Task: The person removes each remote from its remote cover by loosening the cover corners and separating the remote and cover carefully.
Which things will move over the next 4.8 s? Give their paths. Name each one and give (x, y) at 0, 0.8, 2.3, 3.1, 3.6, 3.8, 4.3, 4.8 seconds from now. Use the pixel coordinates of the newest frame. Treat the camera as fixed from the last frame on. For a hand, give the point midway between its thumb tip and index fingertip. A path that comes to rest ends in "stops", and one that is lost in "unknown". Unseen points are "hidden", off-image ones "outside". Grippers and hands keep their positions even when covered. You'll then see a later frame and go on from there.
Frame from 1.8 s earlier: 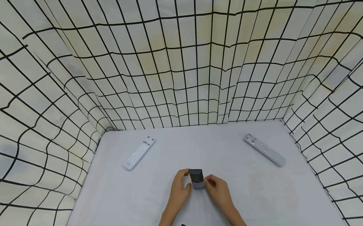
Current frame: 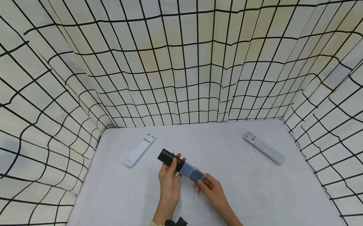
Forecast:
black remote control: (181, 166) (183, 165) (174, 174) (171, 177) (173, 177) (173, 177) (172, 175) (166, 179)
translucent silicone remote cover: (192, 173) (194, 171) (184, 183) (182, 185) (183, 184) (184, 184) (186, 179) (179, 183)
left hand: (168, 155) (166, 155) (161, 158) (158, 160) (159, 160) (158, 160) (154, 162) (148, 163)
right hand: (190, 179) (196, 174) (188, 190) (186, 192) (189, 193) (189, 189) (182, 188) (179, 195)

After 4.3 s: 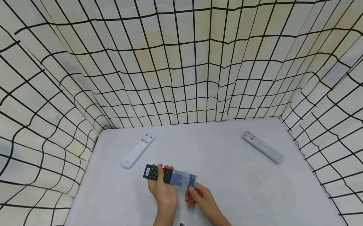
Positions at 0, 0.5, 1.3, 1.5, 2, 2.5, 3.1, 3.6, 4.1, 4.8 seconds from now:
black remote control: (170, 176) (164, 180) (162, 183) (163, 184) (164, 184) stops
translucent silicone remote cover: (184, 180) (177, 184) (173, 188) (173, 189) (174, 190) (175, 192) (176, 192) (178, 189) (178, 192) (177, 194)
right hand: (180, 189) (178, 196) (176, 203) (177, 204) (179, 206) (179, 209) (181, 211) (178, 202) (179, 192) (180, 196)

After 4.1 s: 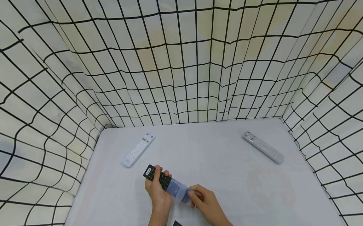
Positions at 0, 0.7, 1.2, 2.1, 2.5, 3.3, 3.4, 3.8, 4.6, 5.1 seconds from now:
black remote control: (167, 183) (166, 184) (167, 185) (161, 181) (161, 176) (162, 172) (162, 173) (165, 174) stops
translucent silicone remote cover: (179, 191) (178, 193) (178, 193) (173, 188) (175, 182) (174, 181) (173, 182) (176, 184) (178, 187) (179, 187)
left hand: (151, 164) (151, 163) (151, 163) (144, 161) (143, 158) (146, 153) (147, 153) (152, 155) (155, 156) (155, 156)
right hand: (180, 191) (181, 195) (183, 198) (177, 190) (172, 188) (171, 192) (171, 193) (173, 197) (175, 200) (176, 201)

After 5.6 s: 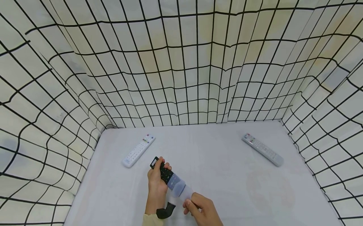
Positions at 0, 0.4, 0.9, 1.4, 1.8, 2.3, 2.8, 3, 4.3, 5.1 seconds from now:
black remote control: (167, 176) (167, 176) (167, 177) (165, 178) (168, 176) (165, 177) (159, 179) (158, 179) (143, 177) (140, 186)
translucent silicone remote cover: (180, 189) (181, 189) (182, 191) (183, 193) (188, 191) (184, 196) (179, 197) (180, 198) (189, 204) (202, 166)
left hand: (156, 157) (155, 157) (154, 157) (152, 158) (155, 157) (152, 156) (144, 158) (144, 158) (127, 159) (122, 168)
right hand: (177, 202) (179, 203) (181, 204) (181, 204) (185, 196) (182, 196) (179, 199) (180, 200) (188, 202) (200, 168)

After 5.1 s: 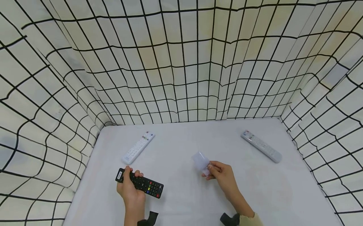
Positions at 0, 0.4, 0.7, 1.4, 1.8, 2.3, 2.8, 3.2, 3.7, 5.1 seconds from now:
black remote control: (140, 183) (143, 189) (147, 190) (152, 190) (158, 189) (167, 185) (171, 178) (173, 170) (176, 165) (189, 162)
translucent silicone remote cover: (202, 163) (205, 146) (203, 142) stops
left hand: (122, 165) (125, 170) (129, 171) (135, 170) (141, 169) (151, 165) (156, 157) (158, 151) (162, 146) (177, 148)
right hand: (200, 165) (202, 147) (200, 143) (202, 141) (203, 143) (206, 144) (206, 146) (201, 149) (191, 159) (190, 170)

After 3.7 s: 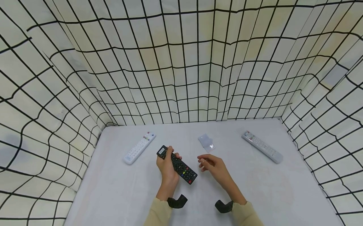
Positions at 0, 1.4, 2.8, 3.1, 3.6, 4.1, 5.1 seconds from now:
black remote control: (177, 164) (190, 162) (197, 165) stops
left hand: (163, 146) (178, 148) (187, 158) (186, 159) (186, 160) (178, 157) (138, 143)
right hand: (192, 159) (191, 170) (195, 164) (195, 165) (195, 166) (195, 161) (159, 151)

